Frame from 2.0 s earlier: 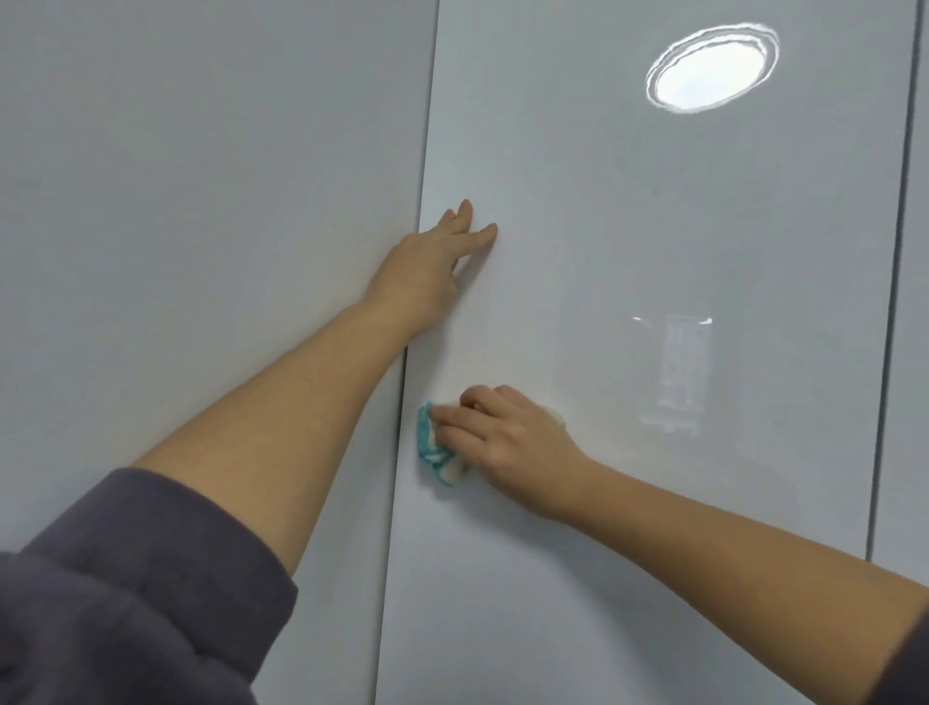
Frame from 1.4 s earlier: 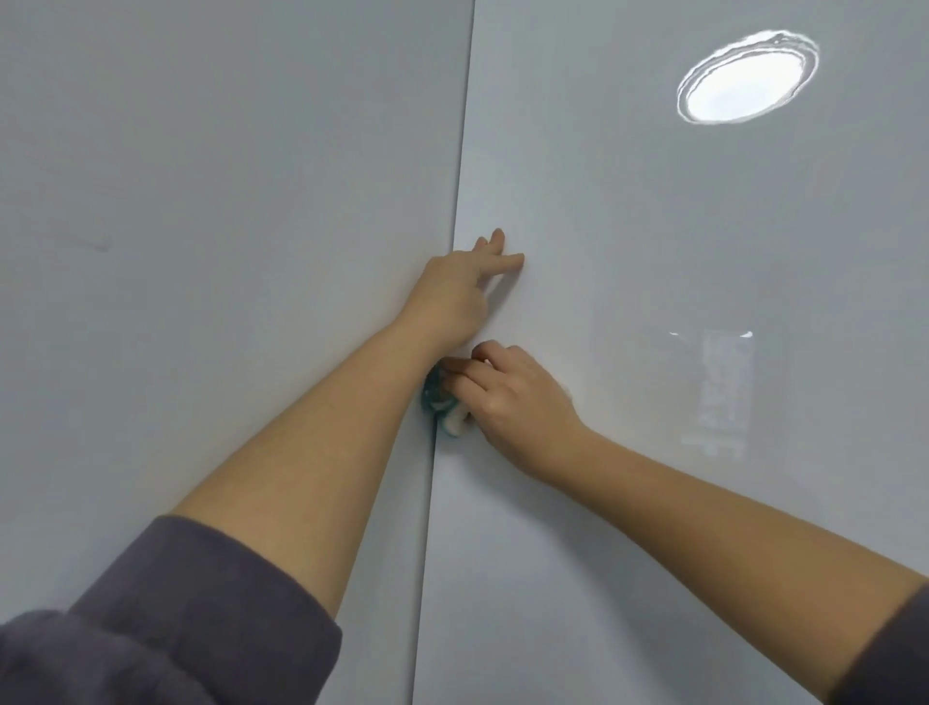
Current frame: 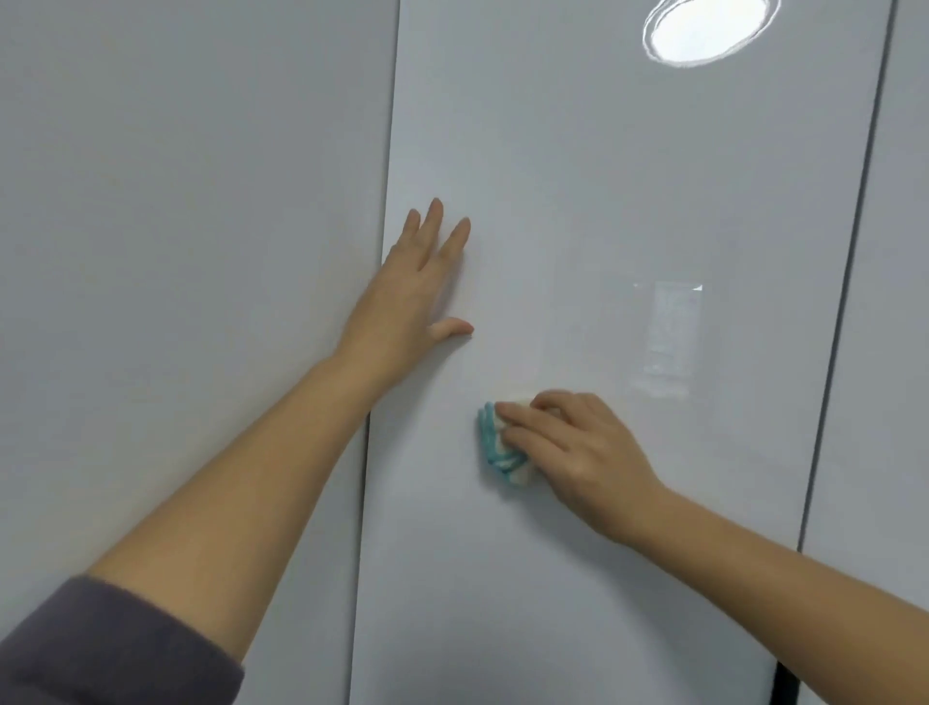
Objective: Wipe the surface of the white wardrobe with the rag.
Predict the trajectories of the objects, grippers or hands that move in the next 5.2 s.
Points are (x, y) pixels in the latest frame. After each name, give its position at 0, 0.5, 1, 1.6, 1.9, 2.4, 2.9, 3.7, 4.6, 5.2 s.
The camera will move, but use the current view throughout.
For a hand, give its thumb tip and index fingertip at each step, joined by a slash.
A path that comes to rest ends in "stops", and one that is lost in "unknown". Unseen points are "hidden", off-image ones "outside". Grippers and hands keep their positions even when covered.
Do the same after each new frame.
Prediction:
white rag with teal trim: (511, 440) (602, 426) (645, 524) (710, 460) (691, 539) (635, 601) (575, 536) (417, 529) (509, 487) (688, 588)
left hand: (468, 325)/(458, 217) (485, 395)/(484, 299) (488, 396)/(485, 299) (487, 395)/(482, 302) (484, 396)/(478, 307) (484, 530)/(494, 501) (539, 613)/(528, 573) (400, 507)/(385, 481) (503, 521)/(508, 474) (709, 593)/(722, 576)
right hand: (533, 420)/(517, 424) (633, 404)/(605, 402) (667, 512)/(645, 504) (728, 455)/(714, 445) (726, 533)/(695, 523) (631, 603)/(630, 570) (576, 542)/(607, 501) (588, 551)/(599, 517) (795, 591)/(792, 572) (815, 586)/(820, 586)

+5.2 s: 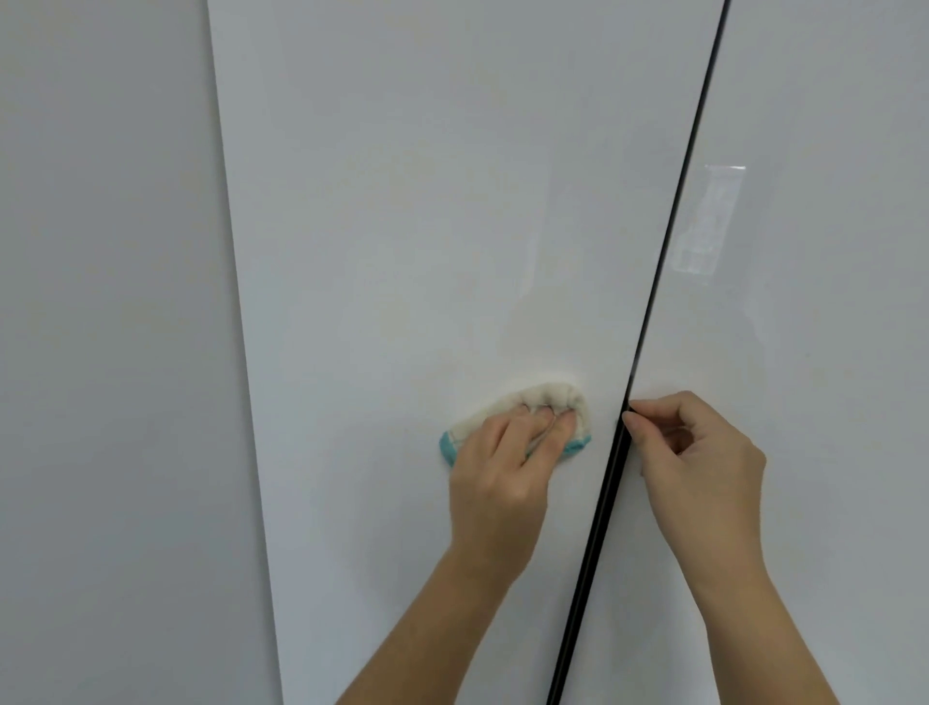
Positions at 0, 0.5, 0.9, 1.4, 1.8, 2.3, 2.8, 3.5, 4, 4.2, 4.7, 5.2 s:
white rag with teal trim: (520, 420) (356, 402) (267, 384) (323, 422) (493, 457) (567, 483) (489, 526) (282, 468) (435, 491) (543, 524) (513, 440) (500, 424)
left hand: (537, 424)/(553, 410) (335, 406)/(348, 376) (260, 413)/(257, 364) (321, 447)/(313, 401) (485, 496)/(499, 451) (552, 513)/(582, 481) (501, 531)/(519, 534) (267, 496)/(269, 466) (428, 525)/(434, 479) (531, 544)/(557, 526) (480, 443)/(508, 430) (455, 428)/(485, 405)
right hand: (629, 415)/(624, 412) (629, 413)/(622, 419) (631, 416)/(621, 421) (633, 415)/(628, 425) (633, 415)/(627, 422) (633, 413)/(628, 418) (635, 412)/(629, 417) (634, 414)/(629, 418) (634, 415)/(628, 417) (635, 414)/(629, 416) (630, 439)/(627, 382) (541, 438)/(527, 409)

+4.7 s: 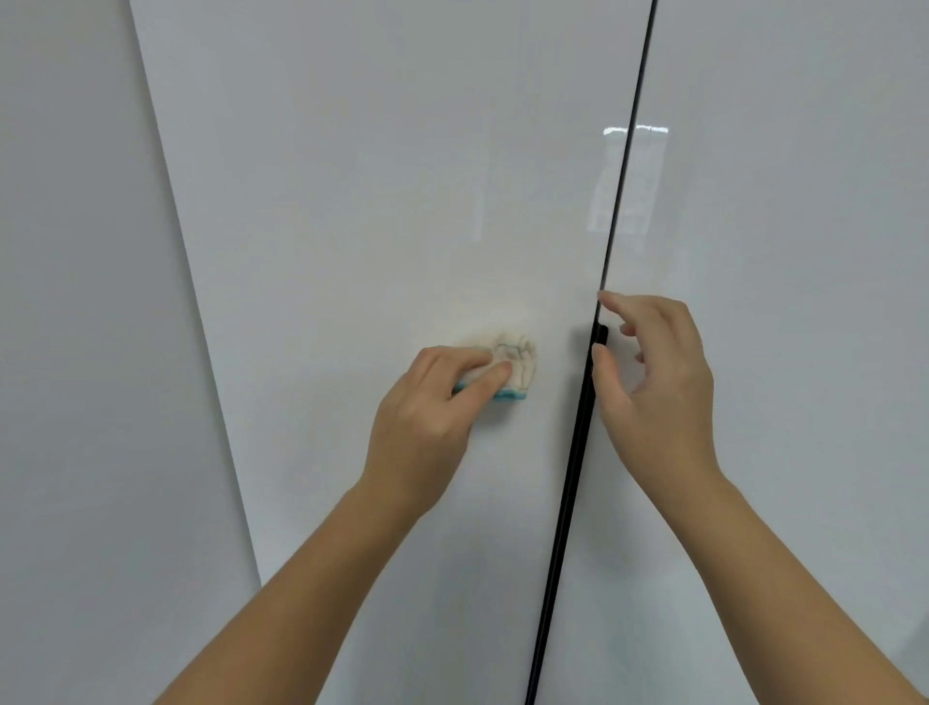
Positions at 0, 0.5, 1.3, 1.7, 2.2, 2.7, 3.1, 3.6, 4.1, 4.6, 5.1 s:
white rag with teal trim: (496, 366) (480, 357) (496, 482) (501, 545) (471, 647) (440, 587) (379, 481) (368, 536) (354, 600) (293, 446) (287, 498)
left hand: (467, 371)/(491, 358) (436, 368)/(464, 340) (462, 488)/(484, 482) (468, 546)/(489, 542) (442, 653)/(461, 651) (409, 589)/(420, 584) (342, 490)/(356, 470) (342, 549)/(351, 529) (327, 602)/(337, 591) (235, 458)/(252, 443) (250, 521)/(263, 492)
right hand: (605, 351)/(599, 297) (521, 365)/(506, 338) (545, 497)/(525, 490) (544, 563)/(527, 553) (504, 653)/(493, 649) (486, 587)/(466, 588) (421, 485)/(405, 468) (396, 549)/(392, 534) (380, 596)/(380, 593) (326, 442)/(318, 438) (344, 499)/(322, 513)

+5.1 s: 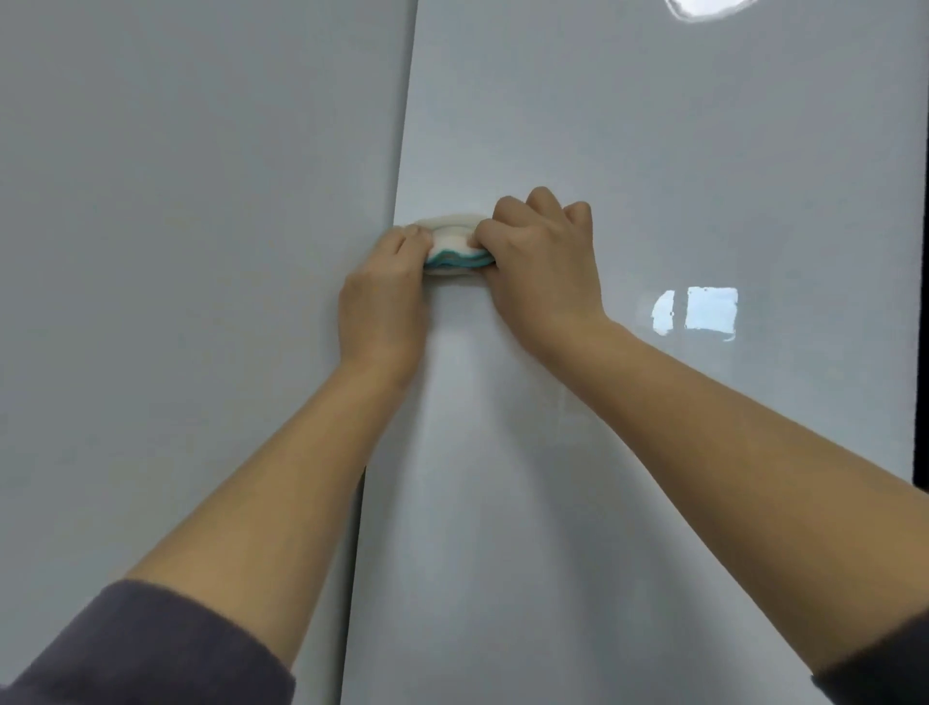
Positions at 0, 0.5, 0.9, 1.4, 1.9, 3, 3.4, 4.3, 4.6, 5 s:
white rag with teal trim: (454, 246) (419, 513) (439, 669) (510, 474) outside (710, 650) (775, 513) outside outside outside
left hand: (395, 289)/(423, 244) (372, 555)/(390, 501) (379, 704)/(394, 690) (446, 496)/(463, 475) (483, 704)/outside (619, 629)/(626, 640) (658, 518)/(687, 503) outside outside outside
right hand: (522, 278)/(498, 270) (488, 512)/(463, 526) (507, 653)/(496, 683) (585, 473)/(562, 481) outside (782, 644)/(787, 679) (886, 519)/(856, 531) outside outside outside

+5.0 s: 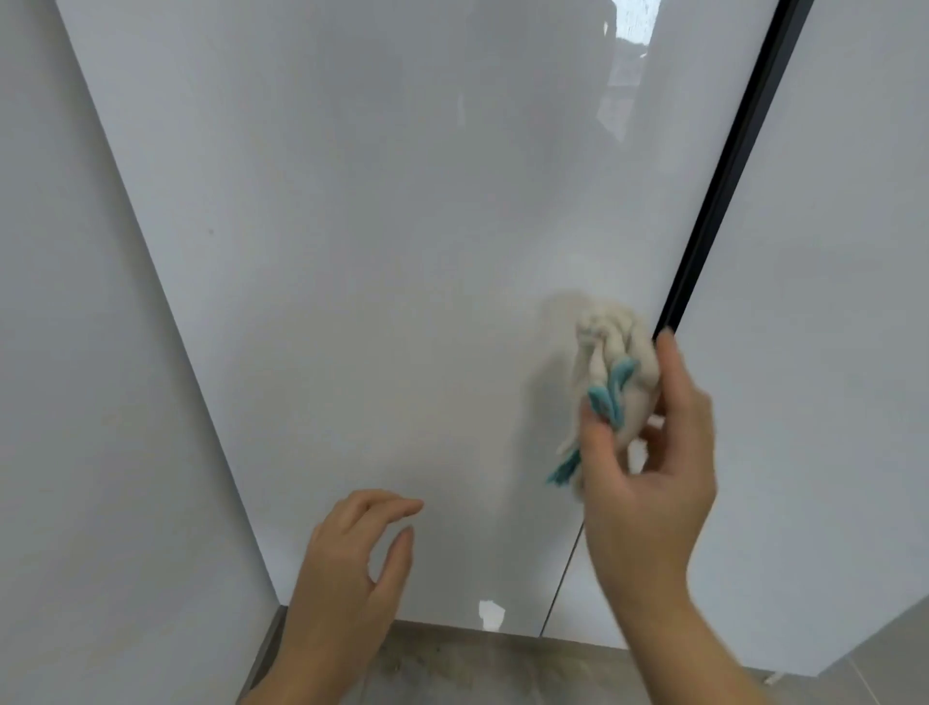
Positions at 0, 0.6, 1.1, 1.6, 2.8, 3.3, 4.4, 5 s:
white rag with teal trim: (611, 390) (545, 422) (475, 390) (433, 472) (299, 338) (266, 308) (248, 352) (303, 478)
left hand: (412, 528)/(429, 505) (253, 484)/(209, 429) (196, 518)/(181, 455) (195, 532)/(175, 466) (195, 517)/(166, 465) (179, 531)/(169, 465) (153, 547)/(140, 477) (156, 562)/(139, 480)
right hand: (588, 405)/(652, 331) (548, 428)/(503, 423) (463, 407)/(431, 407) (425, 486)/(402, 492) (266, 349)/(247, 353) (256, 311)/(245, 325) (237, 359)/(204, 354) (287, 494)/(273, 493)

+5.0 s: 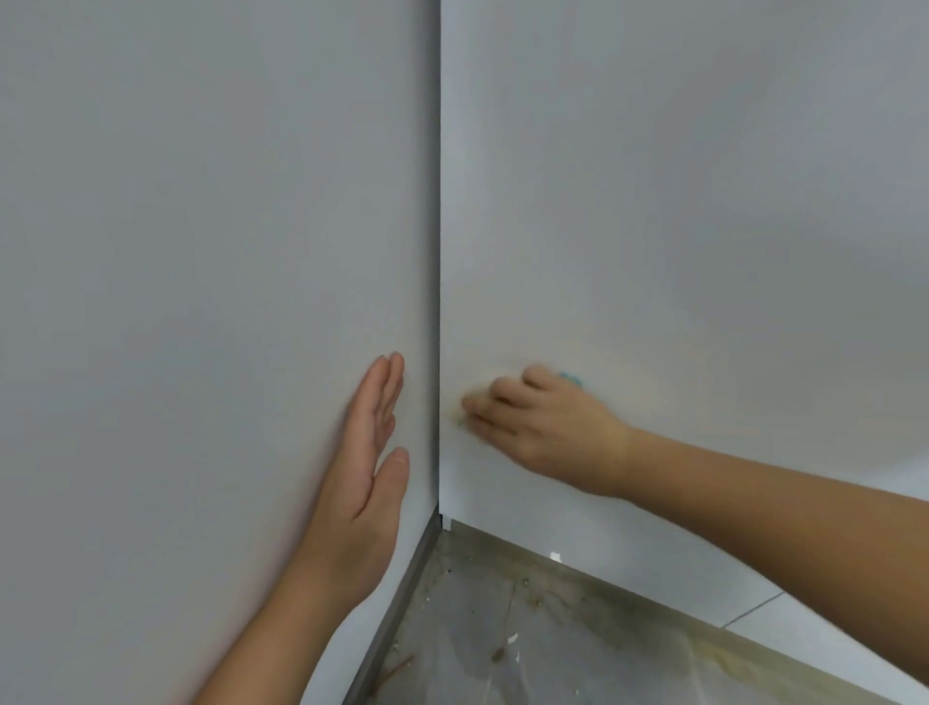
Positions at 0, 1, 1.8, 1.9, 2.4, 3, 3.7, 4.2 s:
white rag with teal trim: (518, 395) (479, 482) (605, 557) (649, 572) (529, 483) (695, 568) (550, 412) (765, 486)
left hand: (399, 452)/(389, 362) (405, 535)/(407, 454) (408, 532)/(406, 458) (408, 532)/(405, 458) (407, 531)/(407, 459) (404, 532)/(405, 462) (400, 529)/(404, 460) (446, 476)/(448, 402)
right hand: (504, 409)/(482, 405) (473, 523)/(468, 508) (643, 607)/(637, 600) (703, 622)/(691, 614) (544, 510)/(543, 514) (730, 610)/(730, 614) (542, 444)/(545, 455) (804, 518)/(817, 533)

